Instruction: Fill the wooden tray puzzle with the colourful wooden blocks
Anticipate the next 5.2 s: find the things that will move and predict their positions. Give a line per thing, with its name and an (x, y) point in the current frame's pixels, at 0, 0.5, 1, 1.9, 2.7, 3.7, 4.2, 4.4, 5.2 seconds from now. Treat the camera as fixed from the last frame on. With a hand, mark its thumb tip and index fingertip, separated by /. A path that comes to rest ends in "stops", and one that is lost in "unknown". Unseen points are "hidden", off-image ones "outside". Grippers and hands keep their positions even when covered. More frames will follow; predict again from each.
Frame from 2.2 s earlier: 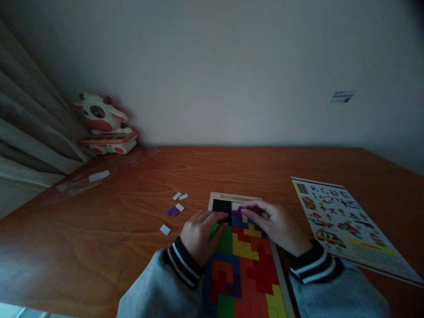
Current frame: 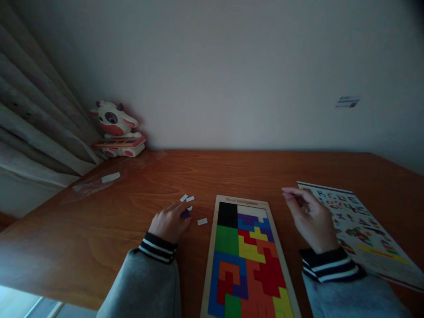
small purple wooden block: (185, 214) (243, 225) (250, 223) (262, 216) stops
small white tile: (202, 222) (202, 222) (202, 222) (202, 222) hidden (233, 229) (263, 205) (262, 205) (261, 210)
left hand: (187, 216)/(190, 207) (240, 233)/(241, 224) (242, 237)/(249, 227) (239, 243)/(240, 230) (214, 223)/(220, 215) (228, 232)/(233, 230) (227, 237)/(230, 234) stops
right hand: (286, 195)/(283, 191) (246, 223)/(236, 221) (249, 228)/(237, 222) (262, 209)/(261, 212) (263, 209)/(261, 211) (233, 232)/(229, 233) (268, 205)/(266, 212) (267, 205)/(266, 213) (263, 211)/(257, 209)

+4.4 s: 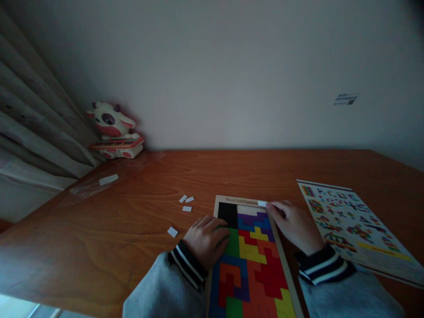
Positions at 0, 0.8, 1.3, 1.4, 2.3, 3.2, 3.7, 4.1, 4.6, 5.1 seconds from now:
small white tile: (172, 231) (172, 231) (172, 231) (172, 231) (174, 232) (192, 235) (198, 234) (198, 234) (224, 237) (249, 210)
left hand: (227, 237)/(230, 235) (226, 238)/(230, 235) (226, 237)/(230, 235) (225, 236)/(229, 234) (179, 230)/(183, 229) (185, 237)/(196, 234) (192, 239)/(202, 231) (191, 238)/(202, 235) (223, 241)/(224, 241) (187, 214)/(191, 209)
right hand: (268, 204)/(266, 212) (263, 210)/(257, 209) (267, 211)/(258, 210) (267, 210)/(259, 209) (265, 210)/(260, 208) (265, 210)/(259, 208) (264, 209)/(259, 209) (264, 210)/(260, 208) (226, 242)/(223, 240) (251, 205)/(249, 203)

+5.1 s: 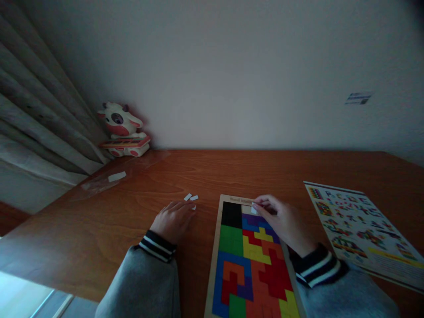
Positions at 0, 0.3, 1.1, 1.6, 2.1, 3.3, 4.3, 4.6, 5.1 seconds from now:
small white tile: (254, 210) (250, 210) (245, 210) (241, 213) stops
small white tile: (193, 208) hidden hidden (207, 220) (242, 226) (259, 211) hidden hidden hidden
small white tile: (194, 198) (194, 198) (194, 198) (194, 198) (194, 198) hidden (195, 208) (197, 207) (225, 213)
small white tile: (187, 197) (187, 197) (187, 197) (187, 197) (187, 197) hidden hidden hidden (213, 221)
left hand: (192, 211)/(195, 207) (196, 213)/(198, 212) (196, 212)/(201, 211) (204, 220)/(208, 219) (241, 231)/(243, 230) (207, 207)/(211, 203) (198, 206)/(204, 207) (200, 207)/(204, 203) (224, 218)/(230, 217)
right hand: (256, 205)/(254, 204) (248, 206)/(248, 206) (257, 217)/(245, 209) (257, 211)/(249, 207) (243, 229)/(238, 227) (260, 208)/(257, 204) (248, 220)/(247, 205) unknown

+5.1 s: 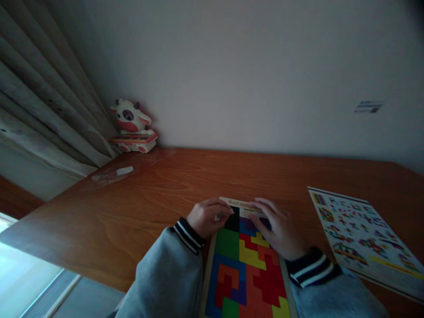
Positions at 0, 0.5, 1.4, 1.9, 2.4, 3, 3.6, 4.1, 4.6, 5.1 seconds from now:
small white tile: (229, 211) (242, 218) (252, 215) hidden hidden hidden hidden hidden hidden hidden
small white tile: (217, 217) hidden hidden (245, 219) (253, 215) (250, 216) hidden hidden hidden hidden
left hand: (228, 216)/(233, 215) (226, 218)/(233, 220) (227, 218)/(234, 220) (244, 229)/(250, 211) (229, 221)/(235, 212) (228, 219)/(233, 209) (223, 218)/(232, 211) (222, 219)/(232, 213) (214, 254)/(221, 238) (225, 277)/(220, 244)
right hand: (252, 216)/(251, 204) (246, 230)/(238, 223) (253, 218)/(248, 216) (244, 224)/(238, 222) (258, 218)/(248, 214) (252, 222)/(248, 217) (251, 214)/(249, 212) (263, 208)/(259, 209) (285, 276)/(282, 251) (291, 274)/(287, 256)

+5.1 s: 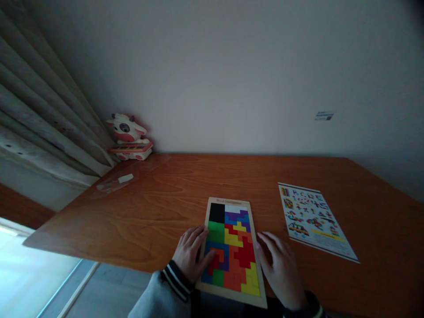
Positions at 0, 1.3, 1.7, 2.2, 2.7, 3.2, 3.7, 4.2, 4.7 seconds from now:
wooden puzzle tray: (230, 246) (252, 220) (198, 211) (200, 213) (193, 206) (183, 202) (191, 199) (228, 208) (229, 208)
assembled colourful wooden blocks: (230, 246) (251, 220) hidden hidden hidden hidden (180, 203) stops
left hand: (213, 254)/(209, 232) (220, 252)/(219, 227) (162, 226)/(168, 223) (185, 232)/(184, 222) (180, 227)/(180, 216) (169, 221)/(165, 213) (178, 220)/(172, 206) (226, 235)/(227, 219) (215, 242)/(219, 231)
right hand: (258, 247)/(257, 235) (255, 255)/(253, 235) (182, 241)/(191, 213) (203, 242)/(211, 223) (196, 235)/(201, 220) (186, 230)/(191, 217) (190, 238)/(200, 216) (272, 239)/(274, 226) (243, 251)/(245, 232)

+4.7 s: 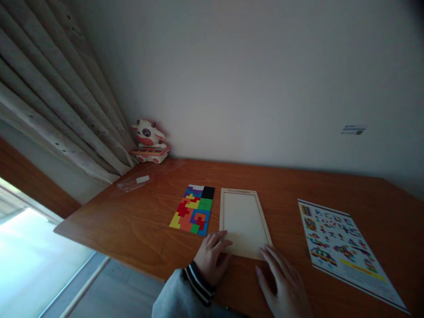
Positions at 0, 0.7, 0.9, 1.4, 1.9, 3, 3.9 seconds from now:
orange U-shaped wooden block: (185, 224) (185, 224) (185, 224) (185, 224) (185, 224) hidden (190, 231)
left hand: (227, 255)/(232, 244) (203, 241)/(207, 232) (205, 242)/(208, 232) (206, 243)/(210, 237) (207, 247)/(212, 242) (193, 237)/(200, 227) (184, 242)/(191, 236)
right hand: (257, 270)/(260, 249) (259, 271)/(260, 255) (260, 271)/(260, 256) (260, 272)/(260, 256) (262, 270)/(263, 258) (260, 271)/(260, 253) (264, 269)/(260, 252)

